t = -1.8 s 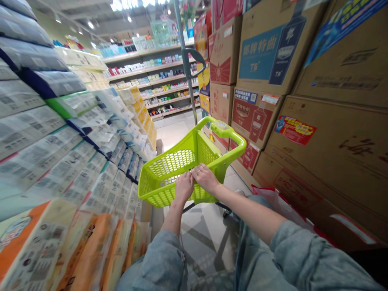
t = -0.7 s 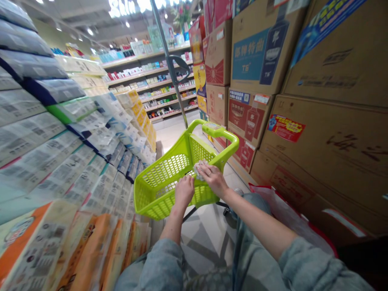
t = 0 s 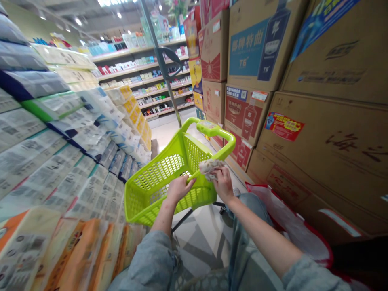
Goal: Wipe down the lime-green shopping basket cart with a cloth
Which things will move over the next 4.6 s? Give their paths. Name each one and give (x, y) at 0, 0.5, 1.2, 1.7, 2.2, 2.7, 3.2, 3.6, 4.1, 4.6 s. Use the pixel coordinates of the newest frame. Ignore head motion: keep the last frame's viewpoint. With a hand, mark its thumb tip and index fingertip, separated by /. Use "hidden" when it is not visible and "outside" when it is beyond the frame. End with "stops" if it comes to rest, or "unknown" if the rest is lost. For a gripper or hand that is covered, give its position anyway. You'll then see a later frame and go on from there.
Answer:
lime-green shopping basket cart: (178, 171) (176, 171) (176, 172) (174, 172) (175, 174) (171, 173) (169, 175) (168, 175) (172, 174) (173, 172)
crumpled grey-white cloth: (210, 168) (212, 168) (205, 179) (205, 177) (205, 174) (180, 196) (201, 159) (176, 189) (203, 181) (198, 183)
left hand: (195, 179)/(188, 185) (194, 178)/(189, 184) (193, 176)/(190, 182) (193, 175)/(189, 183) (176, 176)/(185, 181) (170, 190)/(172, 202) stops
right hand: (216, 176)/(211, 173) (215, 171)/(213, 168) (206, 183)/(205, 175) unknown

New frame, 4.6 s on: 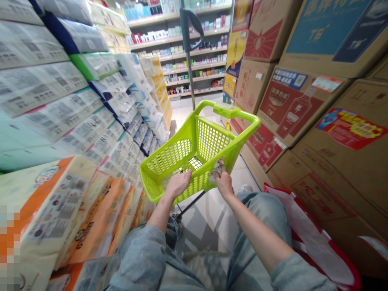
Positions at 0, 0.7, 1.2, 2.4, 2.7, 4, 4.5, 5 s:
lime-green shopping basket cart: (196, 154) (194, 154) (193, 154) (187, 156) (188, 154) (196, 149) stops
crumpled grey-white cloth: (218, 170) (227, 160) (217, 164) (183, 179) (206, 159) (211, 173) (221, 165) (213, 173)
left hand: (190, 171)/(189, 182) (190, 171)/(189, 181) (189, 169)/(189, 182) (174, 183)/(172, 193) (175, 182)/(173, 193) (186, 176)/(182, 189) stops
right hand: (217, 172)/(217, 165) (228, 161)/(228, 156) (213, 165)/(213, 160) (188, 181)/(185, 173) (211, 160)/(209, 152) (212, 175)/(210, 169) (222, 163)/(223, 159) (216, 175)/(215, 170)

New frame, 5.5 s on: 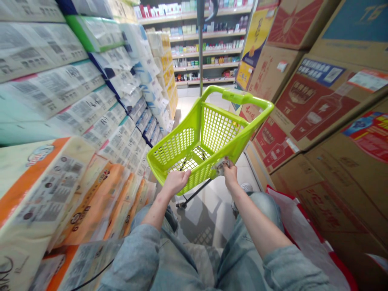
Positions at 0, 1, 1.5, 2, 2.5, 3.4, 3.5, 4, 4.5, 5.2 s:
crumpled grey-white cloth: (222, 167) (216, 172) (212, 171) (207, 173) (204, 176) (202, 185) (204, 184) (202, 184) (197, 190) (194, 190)
left hand: (190, 170)/(184, 183) (192, 171)/(187, 183) (193, 171)/(186, 183) (193, 171)/(187, 182) (193, 170)/(187, 181) (191, 170)/(185, 180) (191, 170)/(186, 180) (190, 170)/(186, 176) (187, 167)/(187, 175) (177, 173)/(173, 182)
right hand: (224, 163)/(222, 159) (218, 171)/(217, 164) (216, 172)/(213, 165) (211, 174)/(208, 166) (207, 177)/(203, 169) (207, 186)/(202, 178) (209, 184)/(204, 177) (205, 182)/(202, 176) (200, 190)/(196, 183) (196, 190)/(192, 185)

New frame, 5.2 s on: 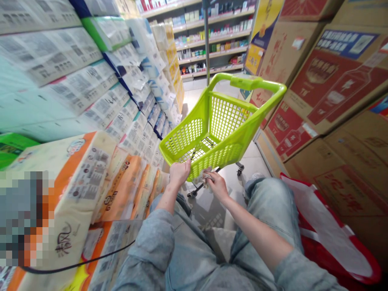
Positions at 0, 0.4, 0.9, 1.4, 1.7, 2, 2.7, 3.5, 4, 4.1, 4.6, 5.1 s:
crumpled grey-white cloth: (206, 176) (210, 167) (214, 165) (231, 139) (211, 158) (214, 156) (238, 130) (218, 165) (223, 161) (233, 150) (226, 167) (224, 178)
left hand: (189, 161)/(186, 170) (196, 160)/(193, 168) (206, 161)/(204, 164) (206, 161)/(204, 164) (206, 160)/(205, 166) (203, 161)/(207, 170) (203, 166)/(202, 173) (206, 166)/(204, 172) (209, 167)/(207, 173) (211, 168)/(209, 173) (218, 168)/(217, 171) (219, 169)/(217, 172)
right hand: (209, 176)/(204, 172) (212, 169)/(207, 165) (216, 165)/(213, 161) (232, 139)/(231, 133) (211, 160)/(206, 153) (216, 155)/(212, 149) (238, 127)/(237, 127) (213, 171)/(215, 160) (224, 162)/(221, 155) (231, 152)/(228, 146) (229, 172)/(226, 161) (228, 178)/(225, 174)

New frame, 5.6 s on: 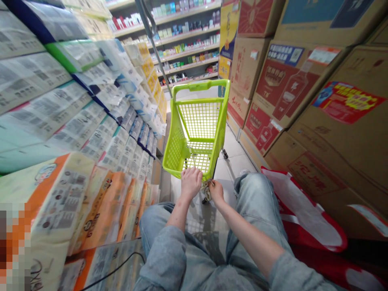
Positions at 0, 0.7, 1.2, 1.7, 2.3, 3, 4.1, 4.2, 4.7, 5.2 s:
lime-green shopping basket cart: (196, 133) (197, 136) (194, 136) (191, 138) (188, 141) (188, 142) (187, 139) stops
crumpled grey-white cloth: (207, 191) (211, 164) (215, 144) (213, 142) (216, 153) (220, 170) (200, 174) (199, 175) (214, 166) (206, 171)
left hand: (201, 172)/(201, 176) (204, 173)/(203, 177) (209, 177)/(209, 175) (192, 172)/(189, 178) (191, 173)/(191, 181) (193, 174)/(194, 180) (189, 168)/(189, 175) (189, 168)/(189, 176) (190, 168)/(190, 176) (195, 168)/(195, 176)
right hand: (209, 181)/(208, 182) (209, 161)/(211, 160) (213, 145)/(217, 138) (212, 142)/(215, 137) (217, 152)/(218, 149) (218, 168)/(219, 165) (201, 176)/(200, 172) (198, 176)/(197, 172) (216, 167)/(214, 162) (205, 173)/(203, 167)

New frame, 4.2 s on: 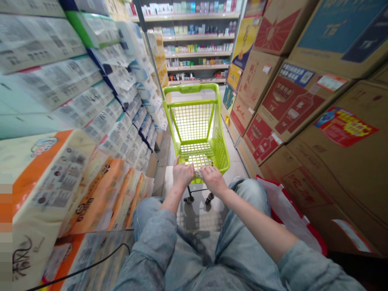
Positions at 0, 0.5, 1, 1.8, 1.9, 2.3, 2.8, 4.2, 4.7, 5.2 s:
crumpled grey-white cloth: (201, 173) (217, 167) (208, 171) (221, 168) (224, 166) (231, 169) (215, 181) (225, 185) (225, 178) (219, 180)
left hand: (193, 165)/(191, 173) (194, 165)/(192, 173) (199, 166)/(196, 174) (204, 174)/(199, 182) (204, 174)/(199, 182) (211, 173)/(203, 179) (213, 174)/(206, 179) (215, 171)/(207, 177) stops
right hand: (200, 175)/(199, 171) (220, 168)/(217, 163) (208, 172)/(206, 166) (227, 169)/(223, 162) (230, 168)/(227, 161) (231, 174)/(228, 169) (217, 184)/(213, 180) (230, 181)/(227, 178) (226, 176)/(223, 172) (218, 181)/(216, 173)

